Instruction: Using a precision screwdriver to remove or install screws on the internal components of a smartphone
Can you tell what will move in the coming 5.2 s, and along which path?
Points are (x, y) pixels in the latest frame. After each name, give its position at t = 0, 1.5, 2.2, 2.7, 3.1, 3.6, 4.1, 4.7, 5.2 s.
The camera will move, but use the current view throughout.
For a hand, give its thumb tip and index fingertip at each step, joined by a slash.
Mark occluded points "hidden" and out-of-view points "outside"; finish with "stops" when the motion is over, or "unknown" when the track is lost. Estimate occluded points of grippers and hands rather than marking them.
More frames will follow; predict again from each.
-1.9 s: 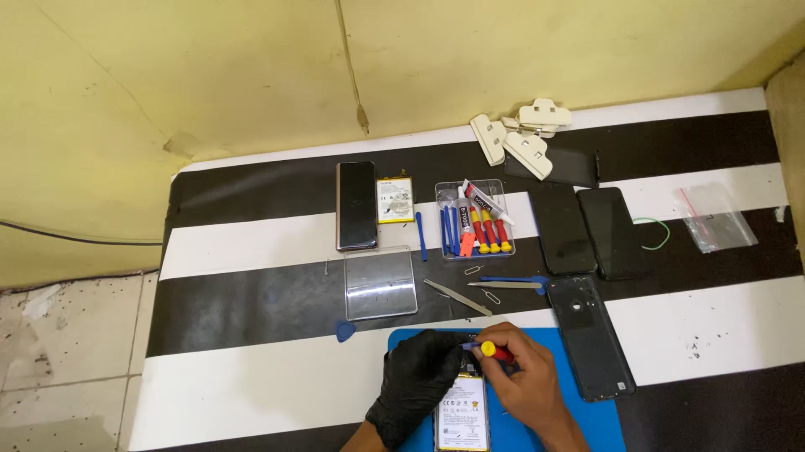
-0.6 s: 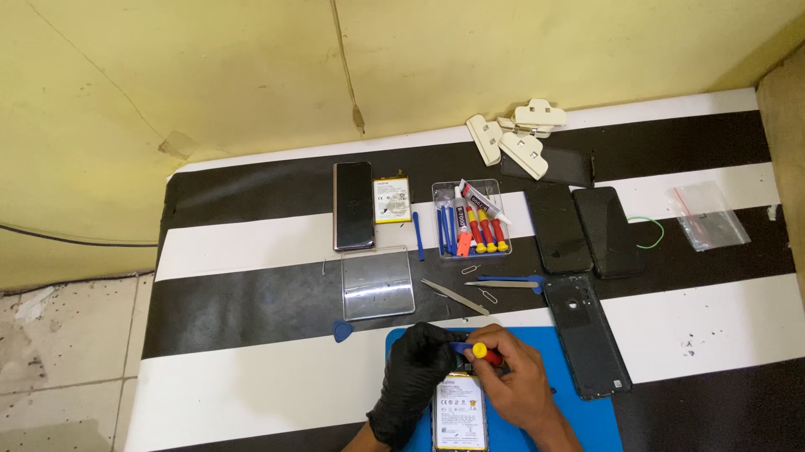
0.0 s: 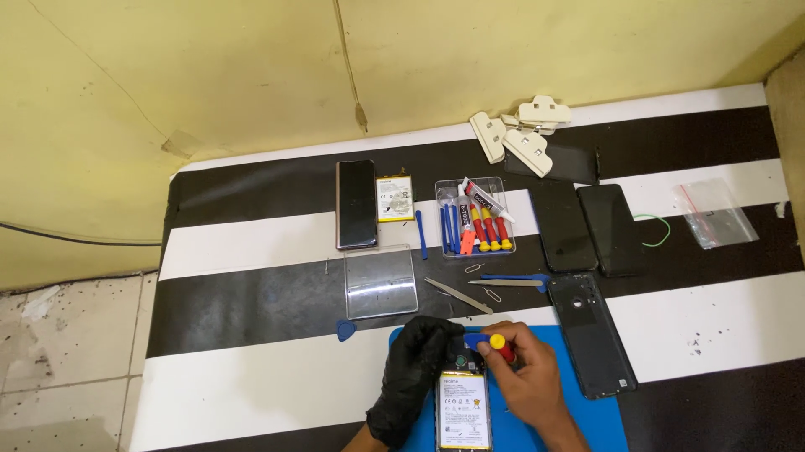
red and yellow precision screwdriver: (506, 349) (550, 330) (551, 314) (538, 316) (543, 311) (512, 323) (527, 320) (550, 310) (546, 313)
blue plastic opening pick: (474, 339) (526, 313) (530, 309) (519, 310) (525, 305) (495, 314) (508, 308) (535, 303) (532, 307)
left hand: (447, 339)/(453, 330) (405, 345)/(420, 344) (369, 424)/(381, 418) (406, 443)/(419, 432) (425, 360)/(438, 349) (470, 358)/(468, 336) (427, 335)/(436, 327) (412, 326)/(424, 303) (419, 330)/(436, 312)
right hand: (481, 348)/(485, 337) (528, 320)/(533, 311) (525, 313)/(515, 304) (516, 314)/(508, 303) (522, 311)/(513, 294) (490, 321)/(481, 309) (504, 314)/(496, 307) (526, 303)/(516, 302) (522, 309)/(513, 305)

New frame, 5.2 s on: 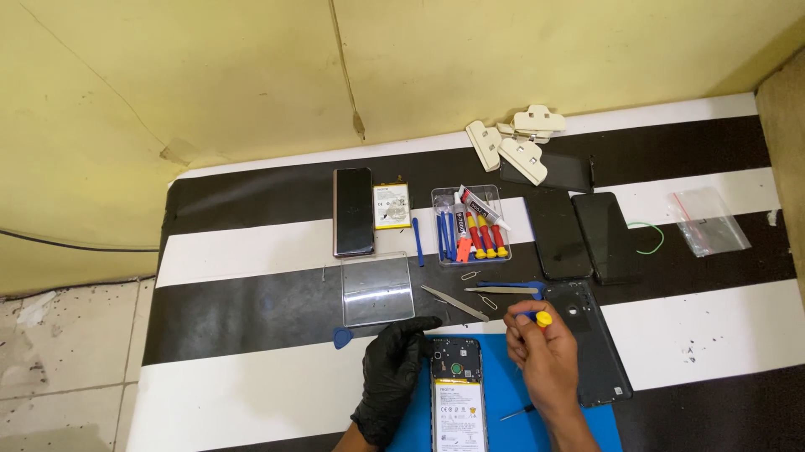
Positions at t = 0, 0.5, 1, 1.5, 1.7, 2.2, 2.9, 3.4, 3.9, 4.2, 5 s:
red and yellow precision screwdriver: (542, 321) (549, 324) (551, 329) (551, 328) (547, 328) (545, 330) (546, 331) (543, 332) (555, 313) (504, 296) (554, 319)
blue plastic opening pick: (528, 315) (530, 318) (540, 321) (538, 321) (535, 323) (533, 323) (533, 324) (530, 326) (542, 305) (508, 305) (425, 307)
right hand: (519, 317)/(510, 313) (523, 321)/(511, 315) (524, 321)/(519, 329) (523, 322)/(514, 325) (521, 324)/(513, 328) (518, 327)/(512, 327) (518, 325)/(510, 329) (518, 324)/(503, 323) (533, 307)/(524, 308) (487, 294)/(472, 287) (538, 314)/(530, 313)

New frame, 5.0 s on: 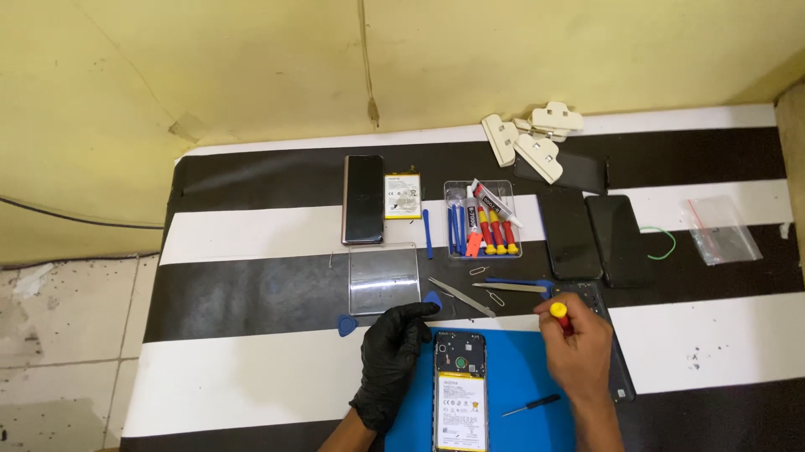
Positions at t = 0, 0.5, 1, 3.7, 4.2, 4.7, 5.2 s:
red and yellow precision screwdriver: (562, 319) (530, 314) (520, 315) (494, 323) stops
left hand: (415, 326)/(430, 309) (426, 329)/(436, 313) (449, 338)/(456, 319) unknown
right hand: (546, 313)/(537, 312) (518, 318)/(516, 297) (512, 327)/(536, 287) (487, 333)/(499, 303) (492, 334)/(499, 306) (494, 336)/(507, 305) (487, 335)/(502, 308)

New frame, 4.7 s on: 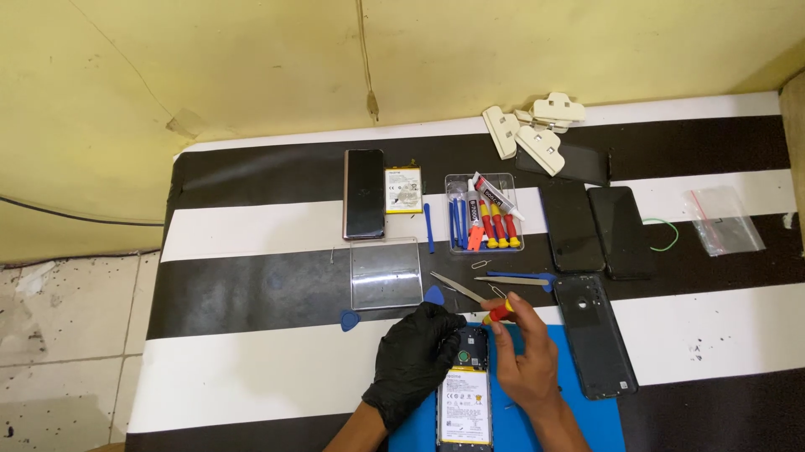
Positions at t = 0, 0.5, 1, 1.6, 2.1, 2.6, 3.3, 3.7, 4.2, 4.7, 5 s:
red and yellow precision screwdriver: (498, 314) (497, 315) (499, 313) (497, 314) (500, 316) (499, 316) (500, 313) (507, 310) (508, 310) (515, 308) (516, 309)
right hand: (497, 329)/(510, 297) (490, 327)/(506, 301) (493, 327)/(511, 298) (485, 330)/(507, 299) (499, 327)/(512, 297) (492, 331)/(512, 295) (489, 328)/(515, 293) (494, 328)/(524, 290) (496, 326)/(528, 289) (503, 324)/(535, 291) (500, 326)/(540, 289)

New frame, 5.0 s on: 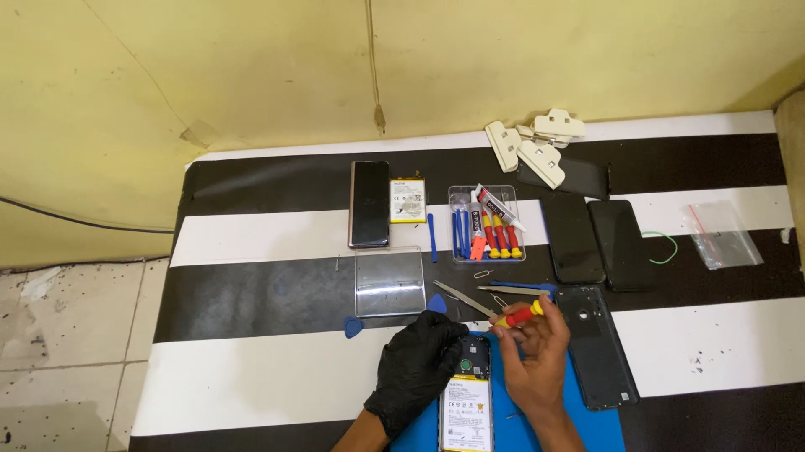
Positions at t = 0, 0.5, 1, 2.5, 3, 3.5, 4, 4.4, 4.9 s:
red and yellow precision screwdriver: (517, 316) (515, 316) (568, 308) (513, 319) (514, 324) (541, 320) (515, 324) (529, 321) (438, 318)
left hand: (458, 345)/(462, 328) (460, 345)/(449, 337) (454, 344)/(452, 343) (449, 356)/(454, 340) (456, 358)/(444, 342) (452, 342)/(448, 341) (459, 354)/(451, 346) (461, 350)/(446, 350) (444, 338)/(451, 327)
right hand: (502, 334)/(541, 297) (499, 331)/(544, 291) (547, 315)/(601, 294) (500, 332)/(541, 293) (501, 337)/(544, 299) (525, 329)/(574, 299) (499, 338)/(542, 300) (510, 334)/(558, 302) (503, 322)/(512, 294)

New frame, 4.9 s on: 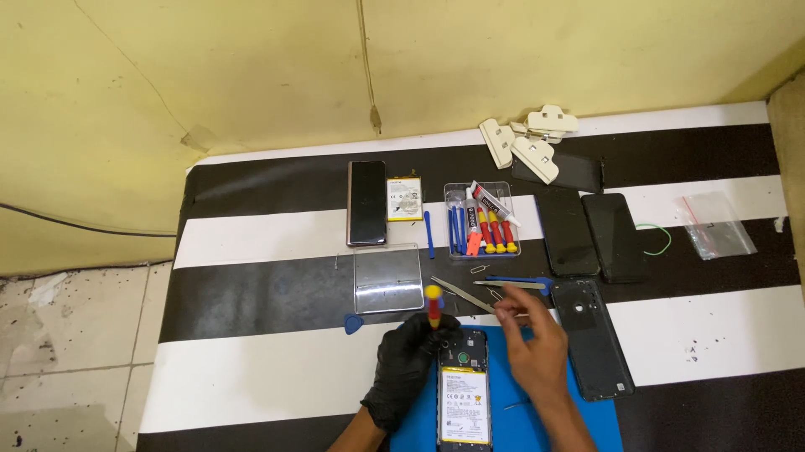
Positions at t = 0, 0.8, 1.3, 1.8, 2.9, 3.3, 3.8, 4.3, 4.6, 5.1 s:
red and yellow precision screwdriver: (434, 311) (428, 308) (426, 307) (427, 306) (423, 342) (415, 336) (423, 318) stops
metal tweezers: (464, 295) (469, 301) (549, 280) (530, 286) (528, 312) (533, 310) (504, 307) (506, 303) (505, 306) (486, 307)
right hand: (497, 314)/(505, 287) (480, 313)/(480, 306) (563, 306)/(578, 288) (551, 309)/(560, 287) (536, 316)/(552, 298) (530, 312)/(532, 297) (500, 310)/(499, 305) (500, 304)/(502, 298) (499, 306)/(502, 296) (482, 314)/(484, 311)

